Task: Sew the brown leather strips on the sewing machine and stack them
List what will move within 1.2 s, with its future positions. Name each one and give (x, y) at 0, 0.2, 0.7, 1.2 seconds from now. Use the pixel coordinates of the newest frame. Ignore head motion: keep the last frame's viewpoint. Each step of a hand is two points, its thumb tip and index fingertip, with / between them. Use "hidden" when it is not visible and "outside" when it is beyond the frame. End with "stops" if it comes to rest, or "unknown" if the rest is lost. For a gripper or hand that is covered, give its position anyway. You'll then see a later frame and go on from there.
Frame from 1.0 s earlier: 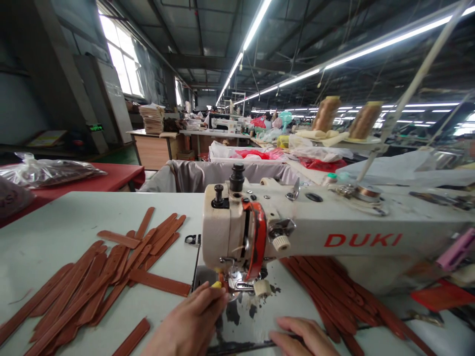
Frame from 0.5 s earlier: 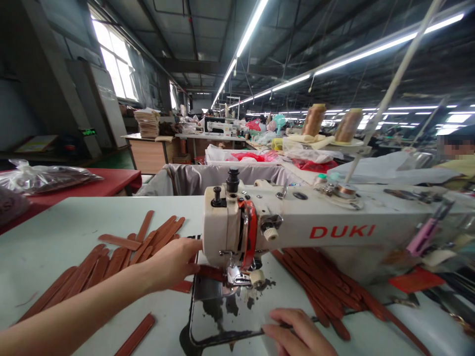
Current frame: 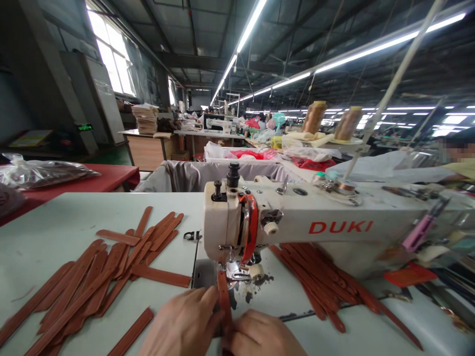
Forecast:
brown leather strip: (224, 302) (224, 294) (223, 290) (220, 281)
left hand: (217, 311)/(221, 312) (214, 316)/(235, 295) (216, 309)/(238, 287) (210, 312)/(234, 285)

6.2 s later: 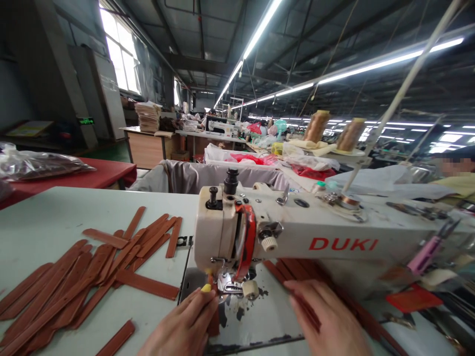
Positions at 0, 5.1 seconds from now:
left hand: (198, 327)/(228, 300) (193, 320)/(210, 301)

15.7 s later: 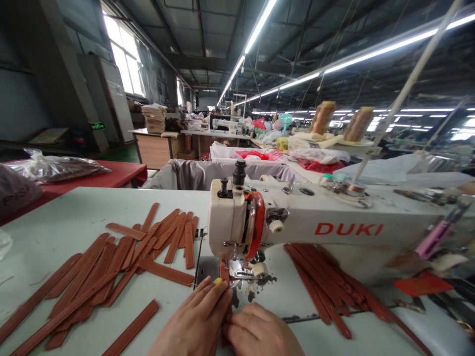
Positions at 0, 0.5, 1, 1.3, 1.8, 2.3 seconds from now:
brown leather strip: (225, 295) (225, 288) (224, 277) (223, 272) (207, 261) (226, 306)
left hand: (212, 320)/(236, 298) (214, 315)/(238, 294) (206, 316)/(235, 285) (207, 316)/(237, 284) (204, 260)/(217, 268) (199, 319)/(231, 298)

